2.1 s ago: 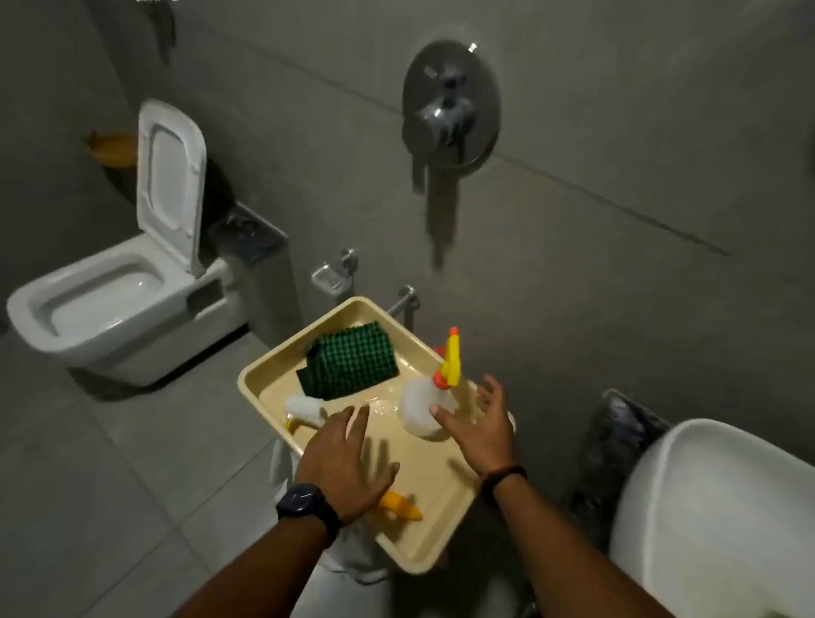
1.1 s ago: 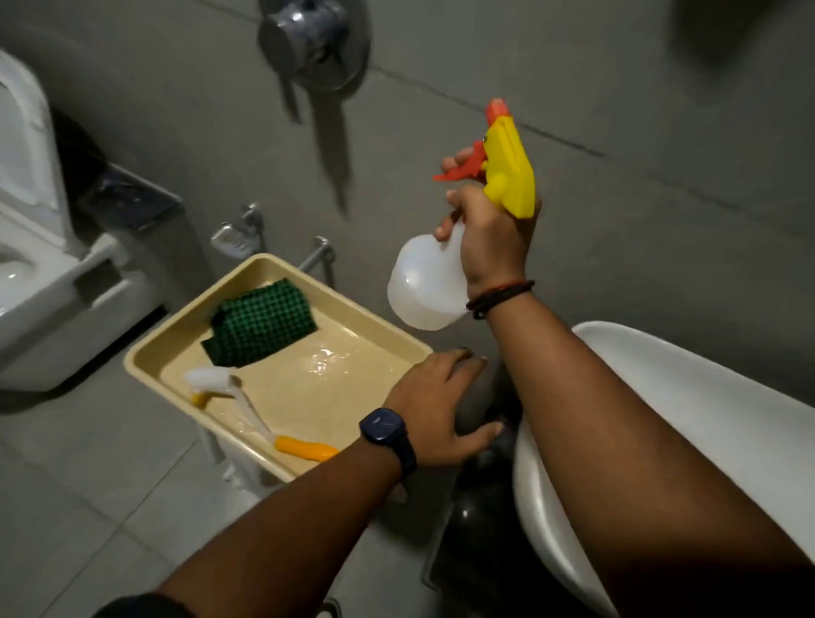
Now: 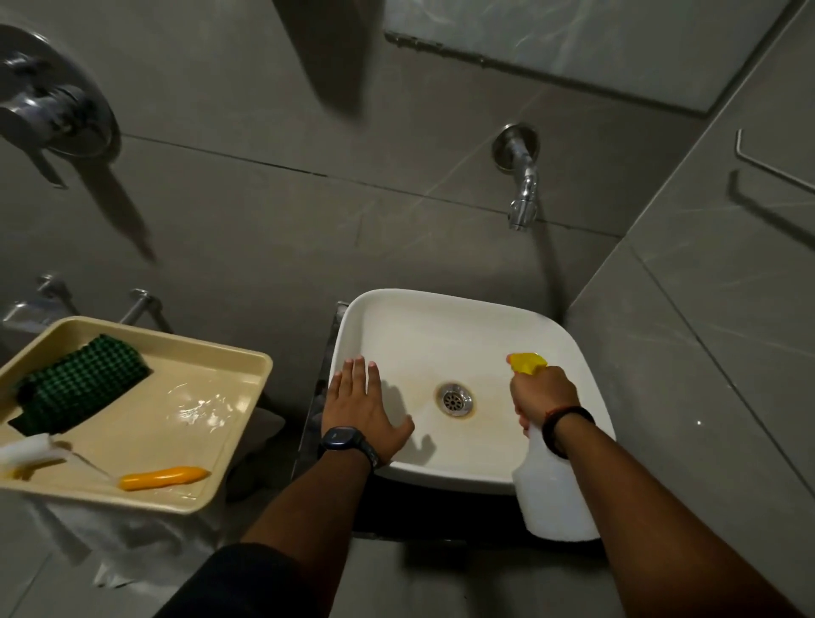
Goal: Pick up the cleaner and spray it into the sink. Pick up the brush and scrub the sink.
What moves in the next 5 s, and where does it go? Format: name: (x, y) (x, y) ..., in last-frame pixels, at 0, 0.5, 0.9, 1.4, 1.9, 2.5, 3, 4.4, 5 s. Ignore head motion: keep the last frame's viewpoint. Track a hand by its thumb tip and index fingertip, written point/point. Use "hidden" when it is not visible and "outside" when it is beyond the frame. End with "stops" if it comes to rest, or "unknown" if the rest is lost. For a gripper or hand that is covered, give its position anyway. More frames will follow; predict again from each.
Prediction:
white spray bottle with yellow trigger head: (548, 456) (499, 453) (550, 479) (527, 449) (458, 399) (139, 353) (142, 365) (169, 372) (169, 372)
white scrub brush with orange handle: (102, 470) (102, 470) (102, 470) (102, 470) (102, 470) (102, 470) (102, 470) (349, 335) (466, 376)
left hand: (410, 411)/(370, 355) (410, 411)/(370, 354) (408, 410)/(368, 354) (407, 408)/(367, 353) (396, 402)/(362, 356) (96, 440)/(50, 423) (81, 444)/(8, 424) (320, 366)/(262, 313) (398, 405)/(349, 356)
right hand: (522, 380)/(508, 370) (476, 386)/(456, 366) (507, 404)/(492, 408) (498, 381)/(483, 372) (418, 326)/(401, 298) (138, 328)/(131, 290) (129, 352)/(168, 320) (379, 370)/(403, 388) (473, 384)/(485, 391)

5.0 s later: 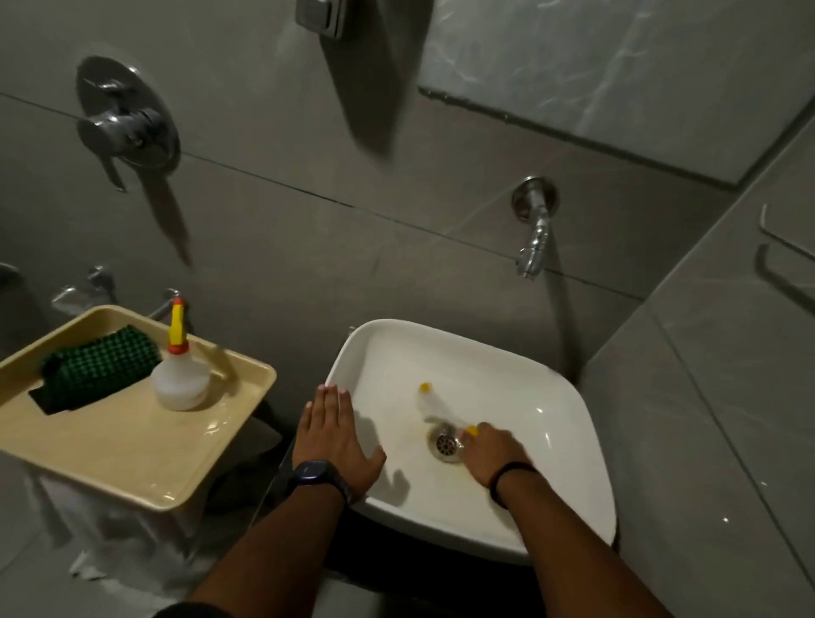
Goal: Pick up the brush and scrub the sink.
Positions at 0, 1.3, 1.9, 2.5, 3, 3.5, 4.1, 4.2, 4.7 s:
white scrub brush with orange handle: (455, 419) (501, 452) (428, 440) (517, 467) (443, 439) (459, 474) (494, 454) (479, 456) (554, 393)
left hand: (381, 439)/(340, 381) (381, 443)/(349, 380) (384, 445)/(350, 381) (384, 446)/(351, 380) (388, 448)/(353, 382) (385, 448)/(350, 383) (386, 448)/(358, 386) (384, 451)/(356, 389) (524, 258)/(510, 260)
right hand: (462, 430)/(475, 440) (498, 457)/(516, 468) (431, 443)/(446, 457) (509, 470)/(529, 479) (438, 437)/(452, 453) (465, 460)/(485, 482) (491, 458)/(507, 472) (482, 455)/(495, 479) (553, 410)/(552, 450)

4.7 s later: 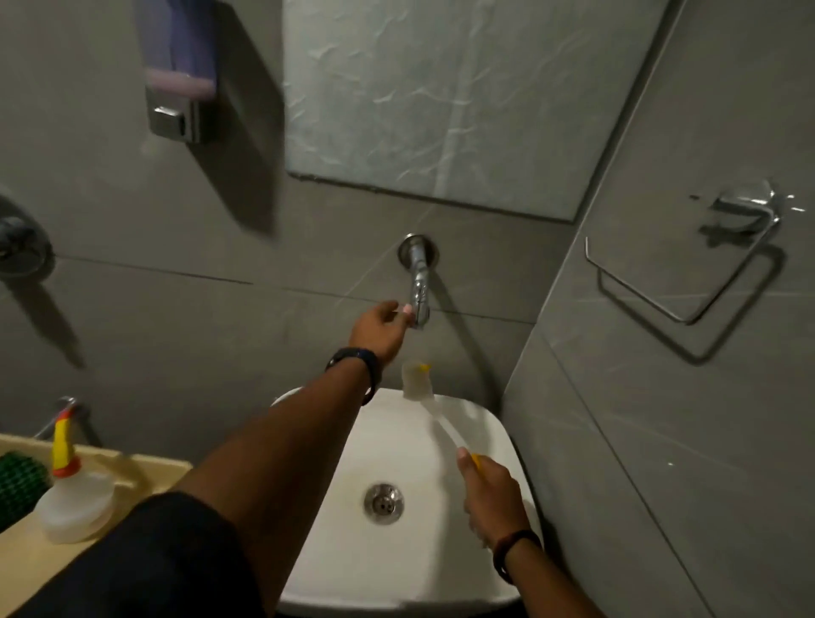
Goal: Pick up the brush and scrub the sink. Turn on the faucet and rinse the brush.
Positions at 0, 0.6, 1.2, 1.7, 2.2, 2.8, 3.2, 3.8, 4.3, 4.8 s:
white scrub brush with orange handle: (452, 433) (446, 409) (443, 438) (444, 452) (441, 440) (442, 436) (425, 432) (437, 445) (431, 453) (442, 449)
left hand: (411, 310)/(403, 311) (415, 298)/(436, 313) (429, 301)/(420, 298) (428, 303)/(424, 292) (426, 308)/(420, 259) (424, 311)/(421, 260) (418, 316)/(422, 260) (425, 314)/(422, 262) (436, 311)/(420, 261) (435, 310)/(419, 260)
right hand: (460, 447)/(463, 488) (450, 422)/(460, 451) (435, 489)/(458, 485) (451, 466)/(465, 504) (449, 455)/(461, 494) (450, 451)/(455, 492) (422, 448)/(435, 467) (449, 446)/(451, 491) (434, 485)/(453, 492) (441, 482)/(461, 488)

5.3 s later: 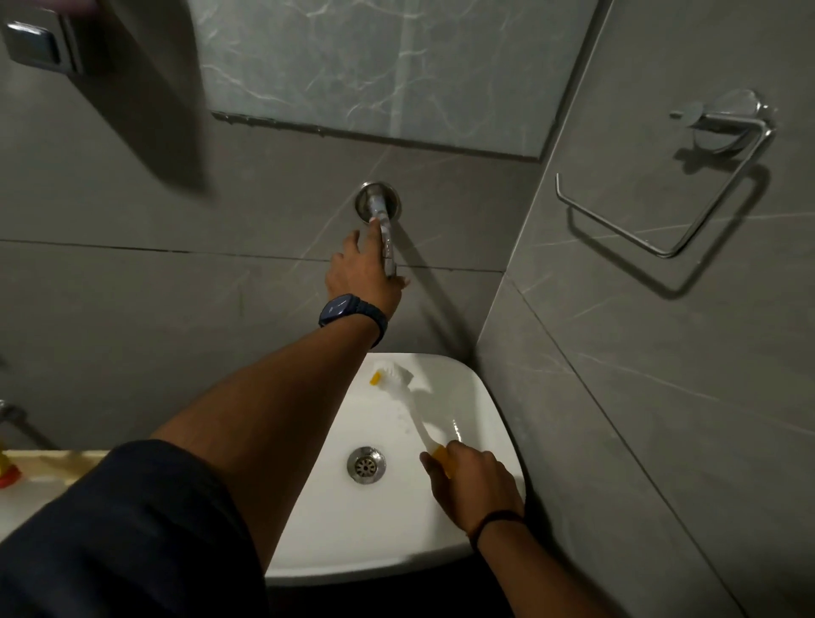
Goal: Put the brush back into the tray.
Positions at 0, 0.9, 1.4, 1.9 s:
white scrub brush with orange handle: (422, 429) outside outside outside
left hand: (406, 277)/(375, 220) outside outside outside
right hand: (423, 451)/(449, 469) outside/(1, 552) outside outside

